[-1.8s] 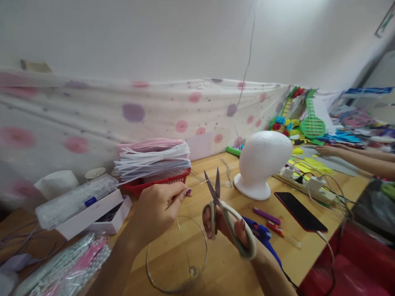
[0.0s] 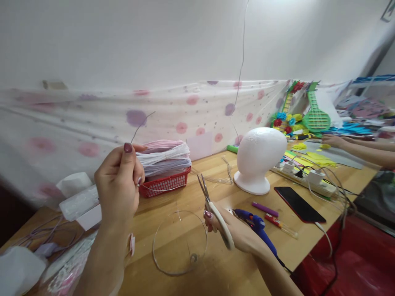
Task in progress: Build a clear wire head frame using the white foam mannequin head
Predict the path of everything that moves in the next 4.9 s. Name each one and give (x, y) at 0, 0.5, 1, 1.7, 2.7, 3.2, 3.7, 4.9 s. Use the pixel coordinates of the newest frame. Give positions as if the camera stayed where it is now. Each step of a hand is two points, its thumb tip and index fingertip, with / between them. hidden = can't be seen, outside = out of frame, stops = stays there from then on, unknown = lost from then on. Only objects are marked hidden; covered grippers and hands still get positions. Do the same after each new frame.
white-handled scissors: (213, 212) (214, 211) (215, 210) (213, 213) (169, 188) (127, 196) (211, 209) (232, 220)
loose length of thin wire: (134, 136) (148, 144) (156, 149) (161, 152) (66, 137) outside (80, 192) (176, 208)
left hand: (132, 143)/(144, 150) (144, 152)/(157, 158) (152, 155)/(165, 163) (158, 157)/(169, 163) (63, 140)/(86, 146) outside (64, 175)/(82, 177) (154, 233)/(157, 231)
right hand: (203, 212)/(209, 224) (206, 211)/(206, 219) (206, 210)/(208, 221) (200, 214)/(211, 225) (167, 192)/(174, 192) (123, 194)/(137, 195) (216, 210)/(217, 213) (201, 210)/(197, 212)

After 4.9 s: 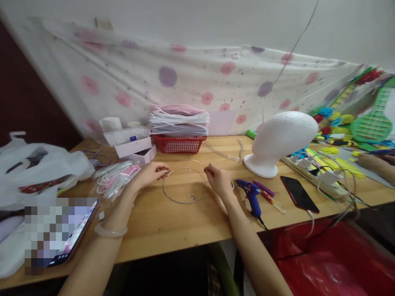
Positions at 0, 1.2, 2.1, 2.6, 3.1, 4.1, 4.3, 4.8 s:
left hand: (168, 172)/(171, 172) (170, 173)/(169, 169) (171, 167)/(169, 162) stops
right hand: (208, 170)/(204, 171) (202, 174)/(205, 174) (202, 175)/(205, 175) (202, 175)/(205, 175) (203, 175)/(206, 175) (203, 174)/(206, 175) (203, 174)/(206, 174) (207, 174)/(205, 162)

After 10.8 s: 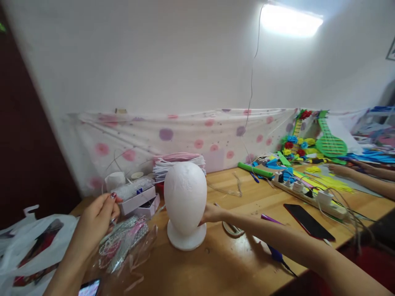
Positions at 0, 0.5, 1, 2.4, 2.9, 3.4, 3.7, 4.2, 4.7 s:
loose length of thin wire: (112, 177) (183, 158) (184, 159) hidden (172, 165) (182, 159) (179, 161) (179, 158) hidden
left hand: (120, 196)/(119, 202) (164, 167)/(167, 172) (170, 167)/(174, 167) unknown
right hand: (196, 226)/(188, 201) (204, 158)/(199, 157) (199, 165)/(195, 164) (195, 170)/(198, 163) (182, 196)/(202, 163) (184, 189)/(202, 161) (183, 191)/(201, 161) unknown

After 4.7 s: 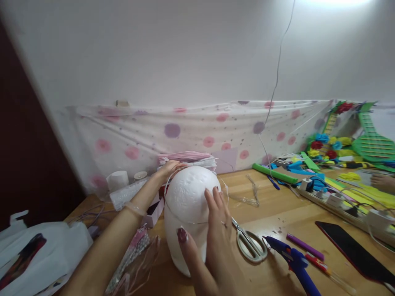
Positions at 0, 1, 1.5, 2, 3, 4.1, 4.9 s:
white foam mannequin head: (191, 217) (190, 218) (191, 216) (192, 218) (194, 218) (200, 220) (200, 220)
wire hoop frame with crosspiece: (196, 197) (195, 191) (194, 197) (195, 197) (195, 194) (204, 198) (204, 198)
loose length of thin wire: hidden hidden hidden (201, 160) (200, 158) (203, 114) (203, 158)
right hand: (193, 228)/(210, 192) (212, 192)/(222, 181) (191, 207)/(222, 188) (199, 209)/(217, 189) (207, 205)/(218, 190) (257, 169)/(268, 153) (225, 177)/(231, 180)

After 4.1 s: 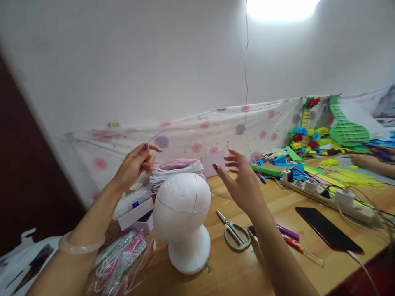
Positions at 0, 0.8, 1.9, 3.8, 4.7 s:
white foam mannequin head: (183, 218) (183, 218) (183, 218) (176, 227) (182, 229)
wire hoop frame with crosspiece: (183, 196) (183, 196) (183, 196) (173, 198) (181, 200)
loose length of thin wire: (170, 130) (180, 163) (186, 170) hidden (193, 167)
left hand: (153, 146)/(160, 153) (164, 169)/(159, 179) (163, 184)/(160, 179) (171, 204)/(169, 197) (174, 207)/(174, 174)
right hand: (215, 165)/(228, 152) (202, 176)/(209, 178) (214, 187)/(206, 189) unknown

